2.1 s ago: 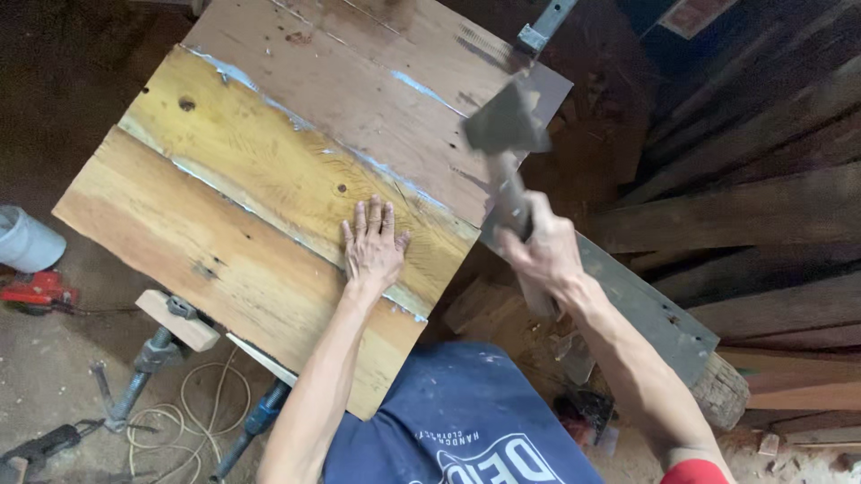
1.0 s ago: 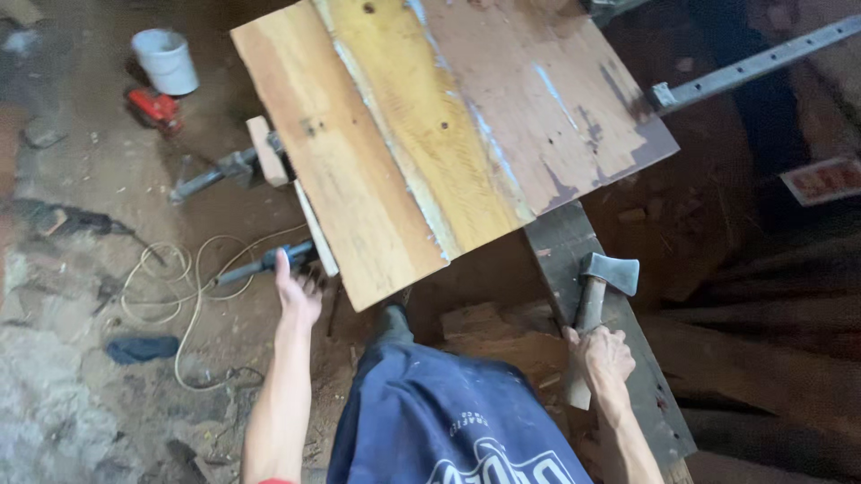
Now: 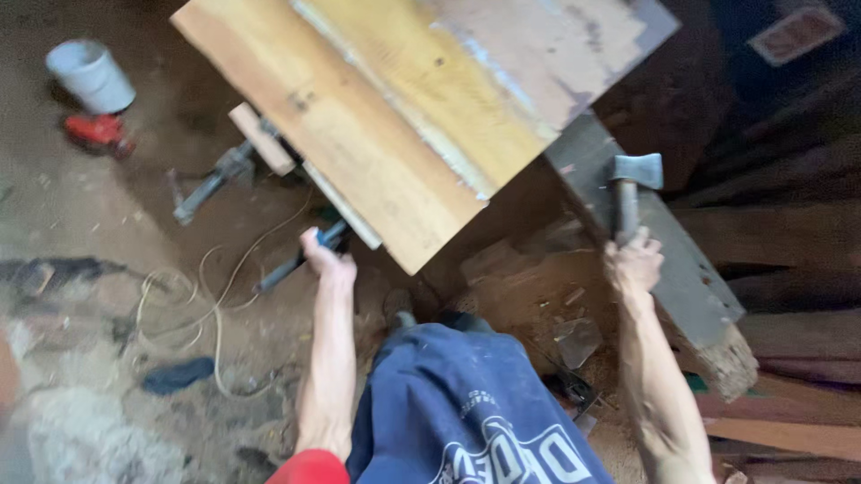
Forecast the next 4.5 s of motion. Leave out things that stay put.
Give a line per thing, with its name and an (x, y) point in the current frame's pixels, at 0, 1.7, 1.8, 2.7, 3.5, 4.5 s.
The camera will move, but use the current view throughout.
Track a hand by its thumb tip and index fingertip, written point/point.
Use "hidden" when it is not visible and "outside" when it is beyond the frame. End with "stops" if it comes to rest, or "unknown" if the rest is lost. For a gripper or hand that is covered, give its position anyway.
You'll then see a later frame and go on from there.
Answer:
hatchet with wooden handle: (628, 215) (667, 177) stops
long bar clamp with blue screw head: (318, 243) (328, 209) (328, 209) (328, 209) (328, 209) (343, 200)
left hand: (310, 230)/(321, 230) (305, 332)/(317, 319) (297, 331)/(308, 316) unknown
right hand: (608, 246)/(644, 231) (392, 424)/(401, 428) (382, 422)/(389, 426) (347, 294)/(347, 294) (348, 285)/(348, 285) (277, 238)/(277, 241)

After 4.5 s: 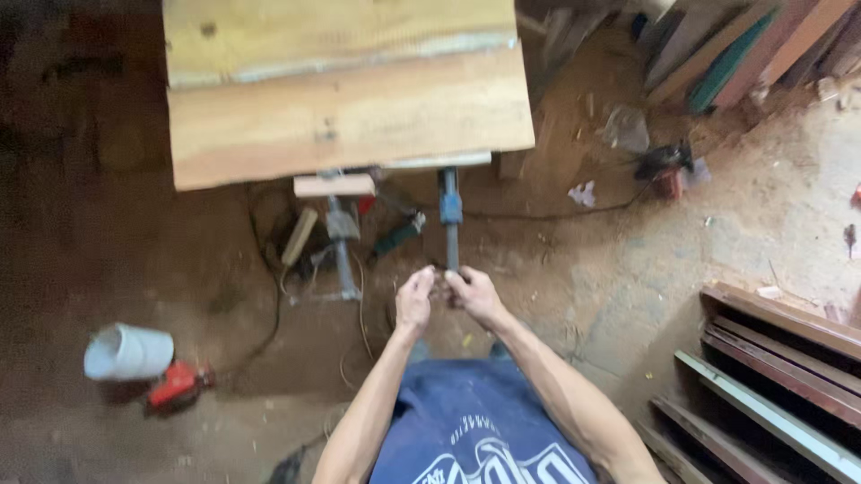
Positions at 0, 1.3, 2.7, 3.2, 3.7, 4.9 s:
long bar clamp with blue screw head: (451, 208) (435, 222) (436, 220) (434, 222) (437, 224) (452, 225)
thin pale wooden strip: (437, 160) (437, 160) (428, 181) (424, 182) (426, 182) hidden
left hand: (427, 268)/(435, 265) (456, 230)/(436, 235) (408, 169)/(404, 183) (407, 168)/(409, 182) (411, 169)/(416, 186) (508, 194)/(506, 196)
right hand: (447, 273)/(444, 280) (427, 273)/(428, 269) (435, 279)/(428, 282) (432, 284)/(444, 285) (429, 292)/(450, 288) (527, 263)/(528, 265)

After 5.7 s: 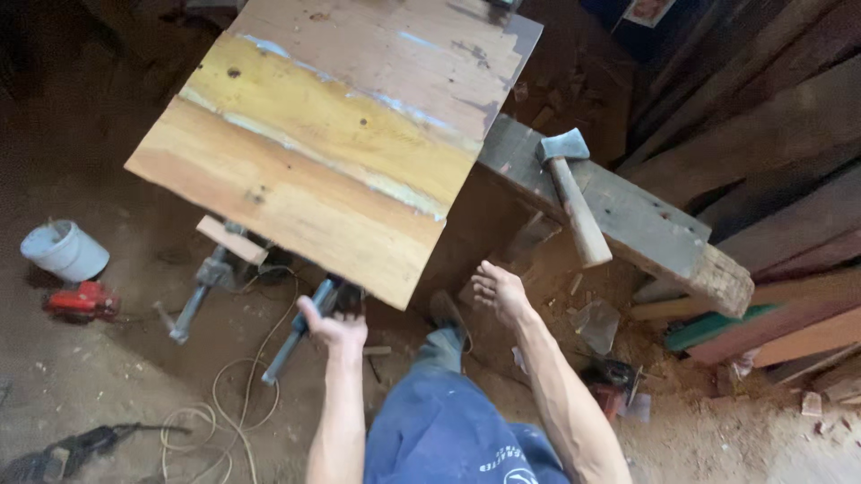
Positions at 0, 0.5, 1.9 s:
long bar clamp with blue screw head: (308, 316) (362, 337) (505, 227)
left hand: (304, 304)/(332, 293) (355, 331)/(363, 320) (411, 397)/(415, 390)
right hand: (486, 264)/(479, 271) (482, 158)/(458, 158) (536, 192)/(514, 208)

